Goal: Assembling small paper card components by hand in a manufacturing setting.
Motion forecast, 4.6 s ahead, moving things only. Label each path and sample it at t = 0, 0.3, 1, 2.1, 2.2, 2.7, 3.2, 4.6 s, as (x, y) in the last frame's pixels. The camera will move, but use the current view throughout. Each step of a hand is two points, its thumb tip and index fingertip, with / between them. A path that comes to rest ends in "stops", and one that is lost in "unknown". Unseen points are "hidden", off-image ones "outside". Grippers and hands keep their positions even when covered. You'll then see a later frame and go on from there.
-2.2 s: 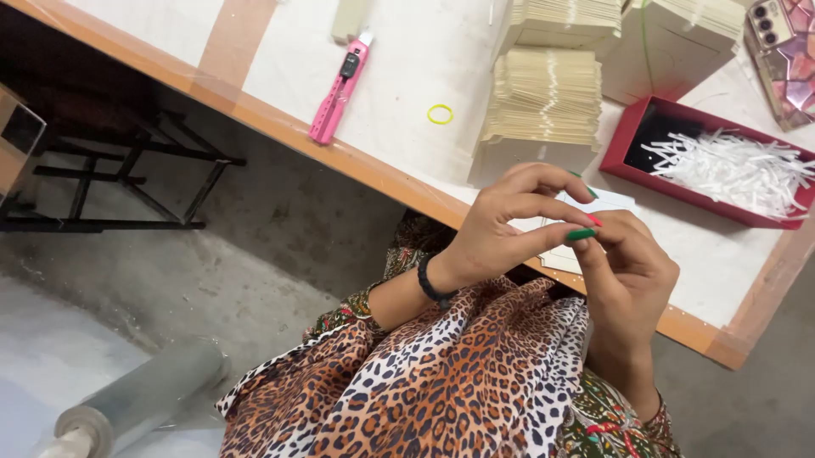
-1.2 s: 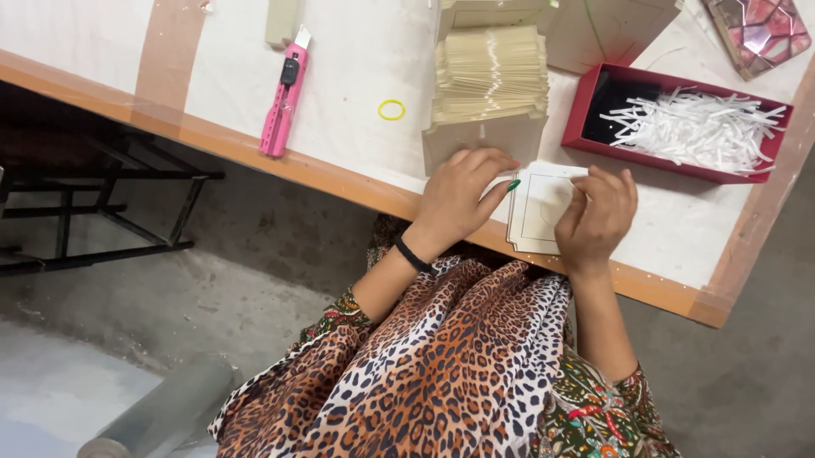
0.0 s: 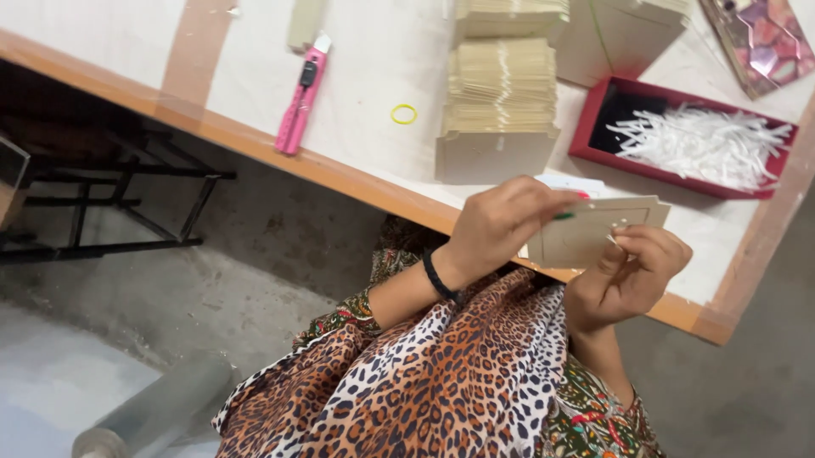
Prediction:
cream die-cut paper card: (596, 233) (573, 228) (556, 216) (594, 213) (592, 209) (587, 156) (583, 161) (578, 217)
short white ribbon strip: (614, 238) hidden hidden hidden hidden hidden (588, 219) (579, 226)
left hand: (558, 215)/(577, 192) (555, 231)/(565, 213) (551, 229)/(553, 211) (550, 238)/(569, 221) (555, 245)/(578, 228) (573, 242)/(581, 215) (573, 231)/(570, 217) (557, 222)/(565, 233)
right hand: (616, 235)/(617, 240) (579, 222)/(581, 230) (570, 223)/(565, 225) (604, 219)/(606, 227) (606, 219)/(603, 228) (612, 231)/(594, 229) (596, 230)/(585, 215) (589, 239)/(582, 241)

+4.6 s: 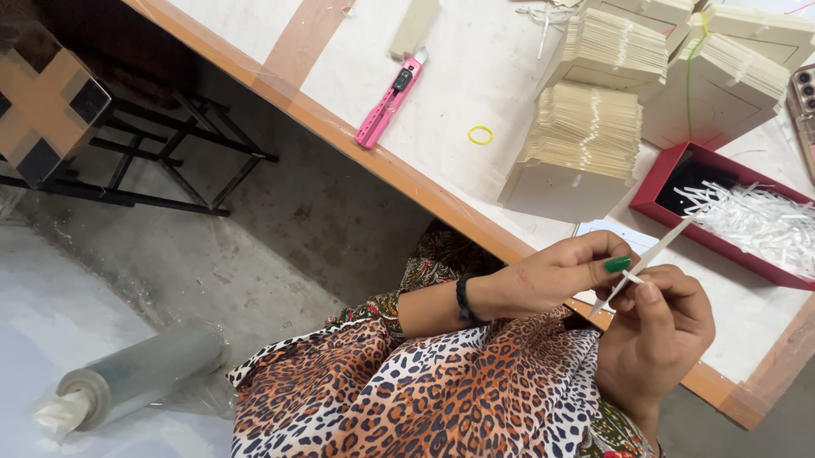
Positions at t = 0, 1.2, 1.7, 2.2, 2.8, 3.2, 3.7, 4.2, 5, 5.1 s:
cream die-cut paper card: (641, 265) (627, 222) (624, 230) (608, 225) (552, 202) (583, 215) stops
short white ribbon strip: (632, 276) (620, 279) (618, 280) (587, 237) (559, 196) (590, 209) stops
short white ribbon strip: hidden hidden hidden hidden hidden hidden hidden (676, 279) (689, 279) (701, 278)
left hand: (617, 266)/(622, 278) (608, 268)/(605, 250) (607, 271)/(604, 257) (540, 236)/(524, 195) (553, 215)/(494, 147) (544, 213)/(507, 158) (552, 229)/(542, 192) (658, 292)/(660, 276) (660, 281)/(692, 264) (663, 289)/(701, 282)
right hand: (650, 287)/(642, 288) (612, 279)/(630, 277) (616, 281)/(631, 281) (650, 232)/(655, 230) (617, 204)/(673, 176) (710, 236)/(706, 234) (707, 230)/(705, 223) (694, 278)/(694, 274) (702, 285)/(691, 285) (708, 290)/(690, 291)

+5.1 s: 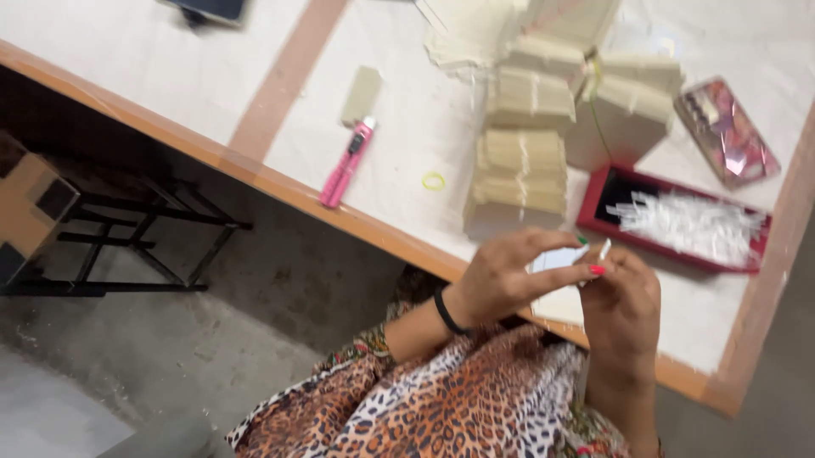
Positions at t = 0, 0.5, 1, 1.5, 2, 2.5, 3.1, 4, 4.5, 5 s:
cream die-cut paper card: (560, 282) (560, 282) (560, 282) (560, 282) (560, 282) (560, 282) (573, 279) (586, 262) (574, 257) (583, 259)
left hand: (561, 269)/(582, 256) (562, 286)/(580, 287) (574, 289)/(578, 267) (566, 276)/(572, 270) (574, 282)/(579, 266) (507, 235)/(508, 217) (527, 237)/(530, 219) (559, 285)/(563, 264) (548, 272)/(550, 262) (546, 265)/(554, 246)
right hand: (609, 265)/(596, 269) (597, 280)/(588, 284) (571, 287)/(574, 277) (559, 289)/(576, 271) (574, 282)/(580, 276) (572, 254)/(576, 255) (603, 271)/(609, 272) (570, 269)/(578, 277) (564, 269)/(563, 265) (598, 265)/(595, 269)

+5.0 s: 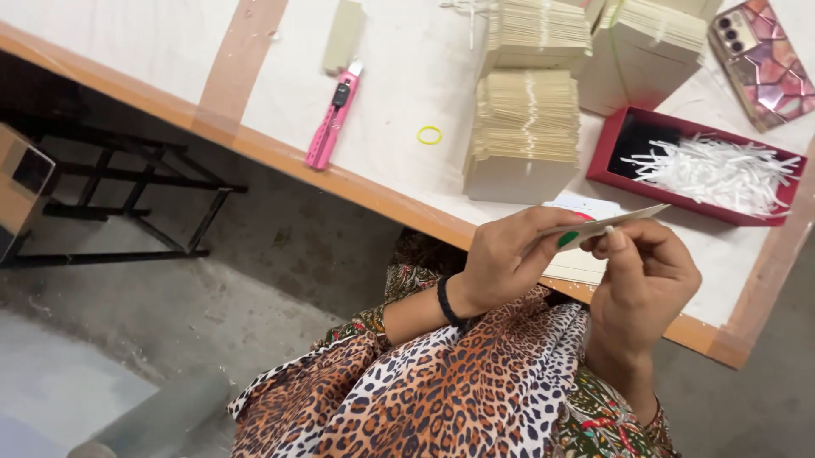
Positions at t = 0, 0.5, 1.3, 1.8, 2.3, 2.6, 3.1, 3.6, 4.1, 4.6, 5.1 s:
cream die-cut paper card: (601, 224) (614, 229) (594, 185) (591, 179) (569, 187) (591, 208) (602, 224) (588, 232) (590, 234) (585, 230) (558, 209)
short white ribbon strip: (610, 230) (609, 231) (612, 237) (601, 241) (589, 245) (581, 247) (591, 241) (587, 245) (584, 247) (589, 251) (594, 254)
left hand: (562, 233)/(573, 212) (568, 237)/(583, 224) (568, 259)/(597, 249) (584, 243)/(585, 223) (584, 232)/(578, 218) (573, 230)/(564, 222) (573, 242)/(580, 214) (578, 247)/(575, 245) (566, 236)/(568, 236) (574, 246)/(572, 238) (570, 252)/(569, 239)
right hand: (620, 232)/(616, 236) (608, 235)/(606, 239) (620, 245)/(615, 233) (600, 242)/(596, 240) (596, 240)/(594, 238) (607, 241)/(602, 237) (609, 250)/(604, 244) (599, 255)/(595, 245) (601, 248)/(595, 248) (601, 250)/(594, 246) (585, 251)/(595, 244)

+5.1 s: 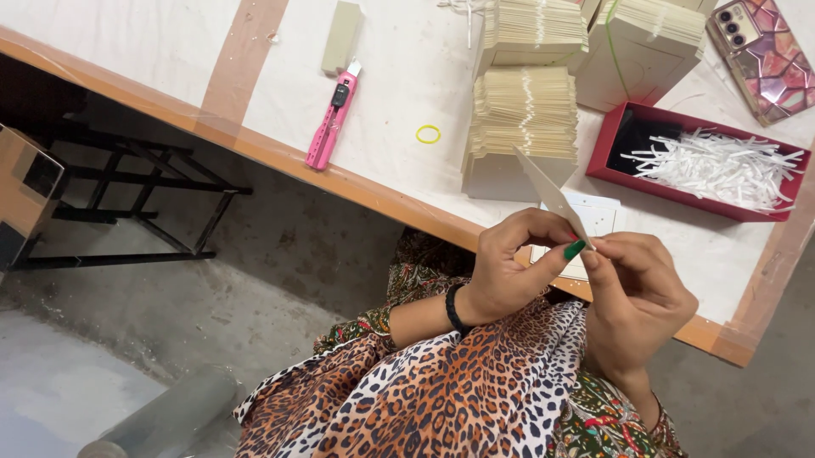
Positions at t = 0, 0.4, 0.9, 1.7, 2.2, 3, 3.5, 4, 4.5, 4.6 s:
cream die-cut paper card: (555, 204) (527, 177) (550, 172) (562, 174) stops
cream die-cut paper card: (577, 232) (577, 232) (577, 232) (577, 232) (577, 232) (577, 232) (577, 232) (577, 232) (581, 257) (583, 263)
short white ribbon strip: (592, 248) (567, 194) (552, 161) (559, 167) stops
short white ribbon strip: hidden hidden hidden (667, 137) (614, 227) hidden hidden hidden hidden hidden
left hand: (570, 247)/(569, 235) (507, 207)/(442, 148) (519, 192)/(456, 132) (479, 193)/(468, 173) (604, 253)/(616, 247) (586, 240)/(589, 229) (578, 260)/(575, 252) (558, 225)/(567, 196) (537, 212)/(546, 192) (539, 215)/(547, 194)
right hand: (585, 246)/(595, 239) (556, 184)/(564, 176) (557, 175)/(611, 126) (672, 146)/(675, 140) (617, 231)/(615, 226) (578, 248)/(580, 237) (579, 267)/(576, 258) (585, 211)/(587, 203) (609, 224)/(614, 225) (614, 224)/(618, 227)

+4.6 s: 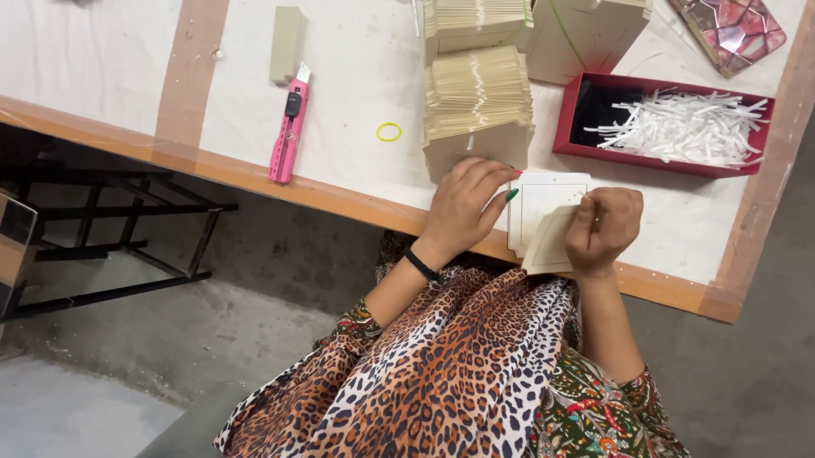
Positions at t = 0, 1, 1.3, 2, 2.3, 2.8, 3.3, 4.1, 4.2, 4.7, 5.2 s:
cream die-cut paper card: (558, 238) (580, 212) (576, 216) (590, 216) (576, 178) (563, 167) (577, 208) (589, 196) (586, 192) (562, 183) (529, 184)
short white ribbon strip: hidden (564, 232) (588, 219) (591, 234) (593, 241) (578, 238) (563, 236) (570, 234) (568, 234) stops
left hand: (507, 194)/(512, 173) (548, 223)/(546, 211) (547, 226)/(553, 196) (551, 236)/(571, 221) (551, 249)/(578, 237) (573, 226)/(566, 207) (549, 227)/(541, 219) (549, 232)/(566, 221) (553, 231)/(560, 225) (547, 218)/(543, 211) (550, 226)/(548, 216)
right hand: (586, 193)/(590, 196) (546, 235)/(567, 225) (597, 221)/(597, 226) (599, 217)/(600, 221) (611, 243)/(599, 228) (580, 232)/(580, 229) (576, 233)/(573, 230) (579, 231)/(579, 230) (574, 232)/(574, 236) (543, 240)/(564, 211) (565, 233)/(572, 215)

